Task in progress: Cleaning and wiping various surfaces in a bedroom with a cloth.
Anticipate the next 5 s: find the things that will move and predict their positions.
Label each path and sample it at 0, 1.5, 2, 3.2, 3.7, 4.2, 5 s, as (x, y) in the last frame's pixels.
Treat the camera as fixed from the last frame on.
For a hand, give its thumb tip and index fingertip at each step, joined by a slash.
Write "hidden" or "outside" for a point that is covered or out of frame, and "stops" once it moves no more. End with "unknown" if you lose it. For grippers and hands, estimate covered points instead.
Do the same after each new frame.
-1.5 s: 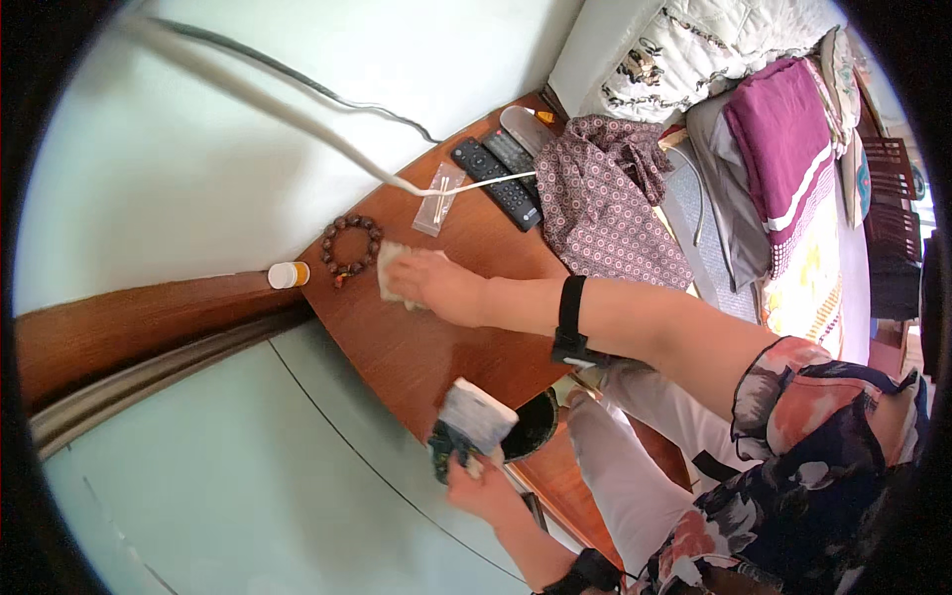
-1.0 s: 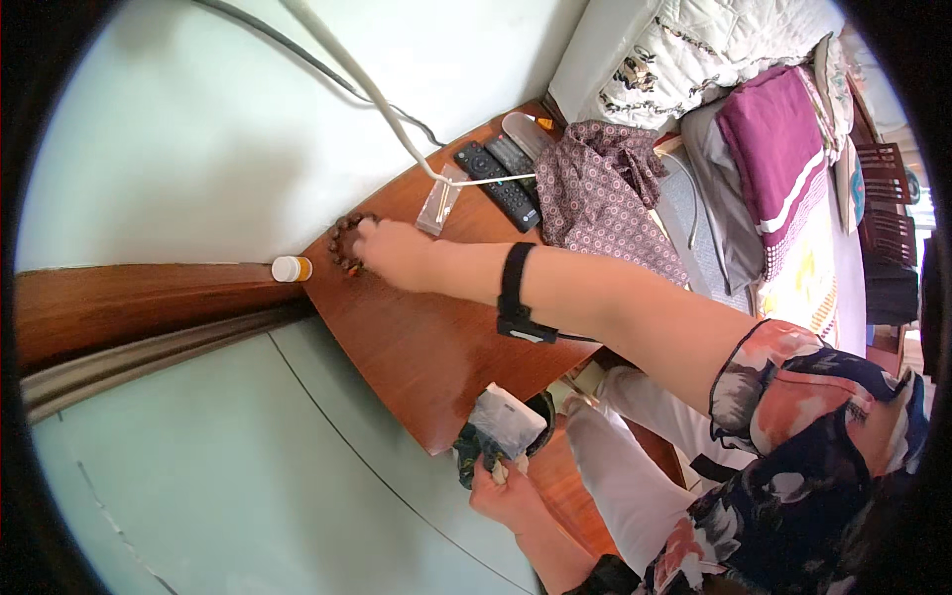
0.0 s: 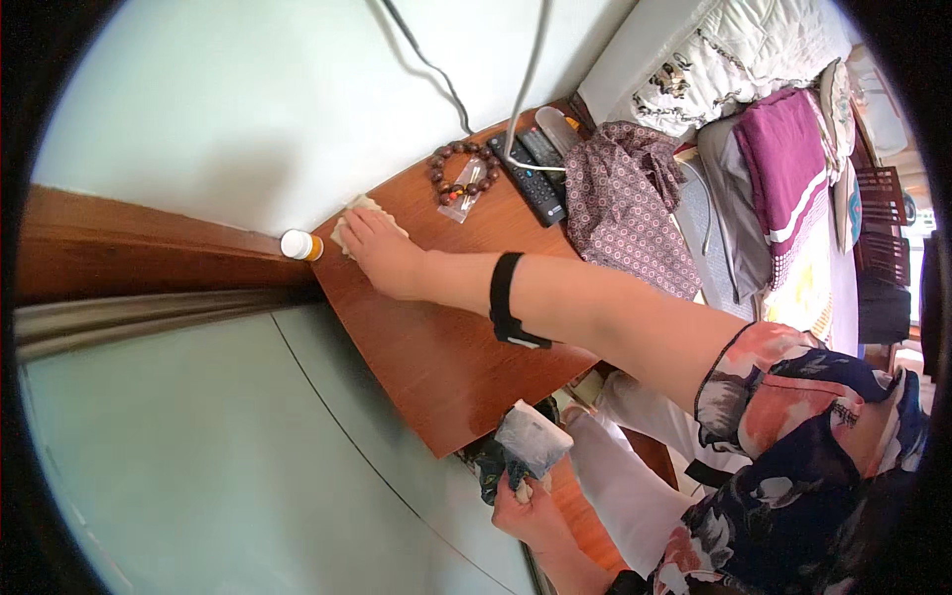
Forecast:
small beige wiping cloth: (361, 222) (586, 375) (558, 318) (588, 344) (426, 242) (405, 256) (309, 253)
crumpled beige rag: (531, 488) (557, 518) (565, 515) (484, 452) (483, 424) (330, 285) (338, 340)
dark green tissue pack: (522, 448) (542, 479) (549, 475) (472, 408) (449, 357) (446, 367) (446, 367)
white and orange pill bottle: (302, 245) (302, 245) (302, 245) (302, 245) (302, 245) (297, 244) (317, 320)
left hand: (527, 479)/(513, 468) (558, 508)/(539, 502) (559, 511)/(543, 503) (480, 445)/(459, 437) (463, 391)/(415, 366) (308, 258)/(282, 246) (327, 322)/(290, 327)
right hand: (367, 258)/(346, 224) (587, 369)/(572, 370) (561, 327)/(548, 301) (613, 364)/(586, 352) (437, 246)/(419, 224) (435, 279)/(404, 256) (326, 270)/(300, 261)

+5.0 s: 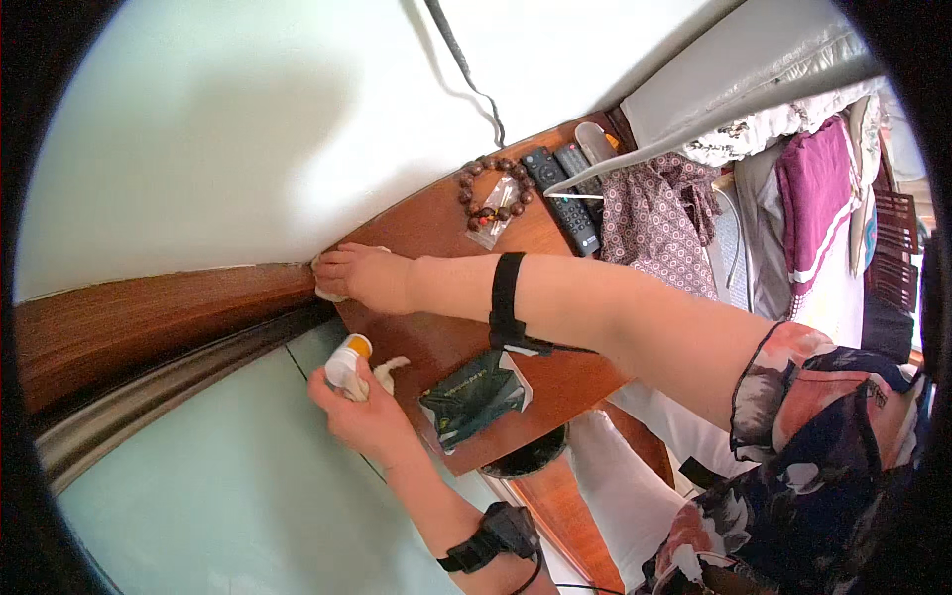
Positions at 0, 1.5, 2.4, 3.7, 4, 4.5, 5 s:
small beige wiping cloth: (333, 277) hidden (683, 366) (686, 308) (706, 366) (838, 433) (702, 471)
crumpled beige rag: (372, 379) (440, 374) (655, 353) (669, 356) (707, 456) (726, 580) outside
dark green tissue pack: (474, 399) (447, 335) (452, 301) stops
white and orange pill bottle: (348, 358) (354, 247) stops
left hand: (360, 361)/(319, 366) (433, 359)/(414, 350) (660, 352)/(651, 317) (676, 332)/(646, 295) (724, 414)/(698, 403) (724, 583)/(712, 565) outside
right hand: (352, 295)/(323, 284) (511, 341)/(484, 316) (697, 376)/(685, 355) (691, 342)/(689, 304) (710, 361)/(702, 355) (861, 417)/(823, 417) (703, 481)/(688, 466)

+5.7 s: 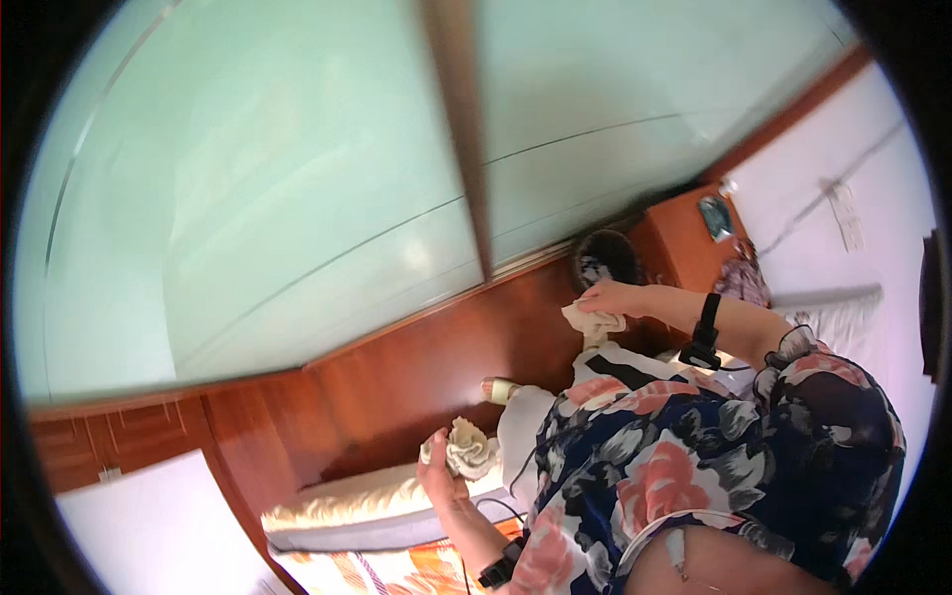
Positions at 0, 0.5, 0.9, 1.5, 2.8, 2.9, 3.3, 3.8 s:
small beige wiping cloth: (592, 320) (589, 312) (511, 315) (333, 400) (287, 169) (298, 153) outside (689, 30)
crumpled beige rag: (470, 449) (484, 457) (504, 469) (477, 513) (218, 287) (223, 270) (217, 230) (277, 139)
left hand: (438, 435)/(440, 432) (458, 448)/(457, 443) (473, 474)/(474, 467) (452, 539)/(453, 517) (193, 274)/(204, 270) (197, 254)/(208, 254) (231, 156)/(241, 160) (272, 122)/(275, 122)
right hand: (580, 310)/(580, 316) (576, 307)/(580, 308) (495, 318)/(502, 315) (313, 385)/(316, 402) (275, 176)/(278, 165) (291, 159)/(296, 146) outside (689, 1)/(734, 7)

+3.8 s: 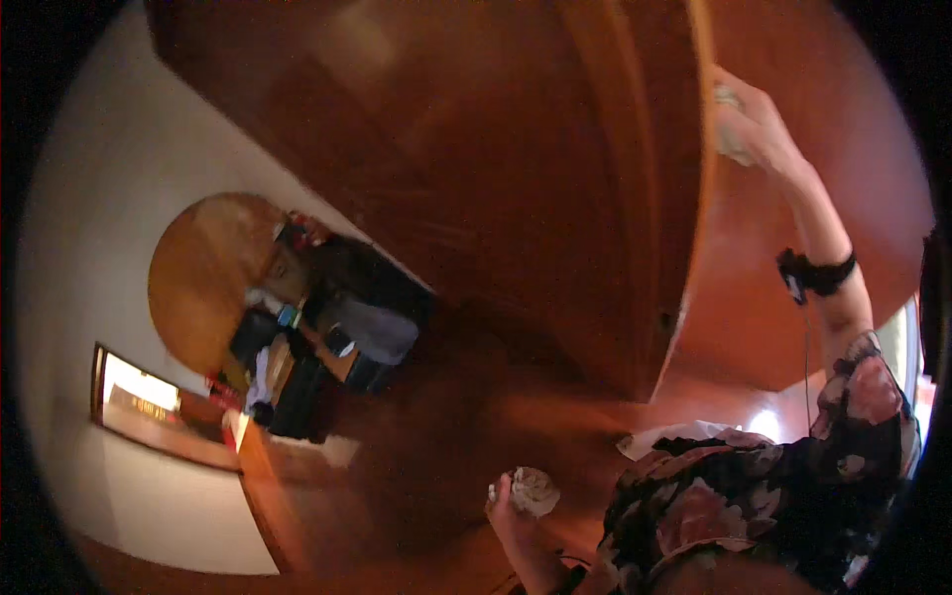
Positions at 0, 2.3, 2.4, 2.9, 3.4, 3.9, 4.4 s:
small beige wiping cloth: (729, 125) (617, 404) (615, 400) (583, 416) (606, 430) (650, 443) (644, 445)
crumpled beige rag: (533, 491) (568, 436) (571, 426) (519, 457) (482, 441) (471, 297) (548, 189)
left hand: (513, 486)/(511, 484) (545, 428)/(552, 423) (542, 415)/(551, 409) (489, 446)/(499, 443) (469, 425)/(464, 415) (468, 271)/(461, 259) (564, 199)/(537, 151)
right hand: (714, 105)/(704, 66) (617, 400)/(612, 395) (609, 401)/(601, 393) (567, 414)/(561, 405) (598, 433)/(595, 426) (644, 456)/(634, 445) (647, 464)/(636, 450)

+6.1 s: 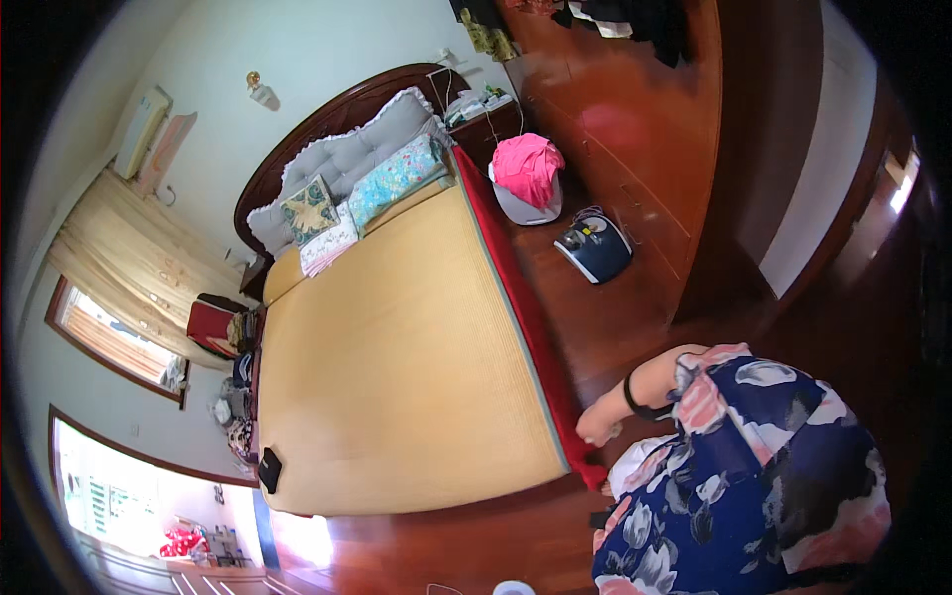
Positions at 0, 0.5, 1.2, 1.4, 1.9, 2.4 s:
crumpled beige rag: (482, 544) (489, 544) (500, 542) (505, 548) (515, 534) (541, 546)
left hand: (431, 594)/(447, 582) (463, 549)/(475, 533) (463, 537)/(469, 529) (466, 551)/(474, 540) (482, 525)/(489, 520) (511, 531)/(519, 523)
right hand: (590, 450)/(593, 446) (611, 402)/(612, 397) (660, 372)/(662, 365) (581, 397)/(587, 387) (710, 402)/(714, 396) (736, 410)/(738, 404)

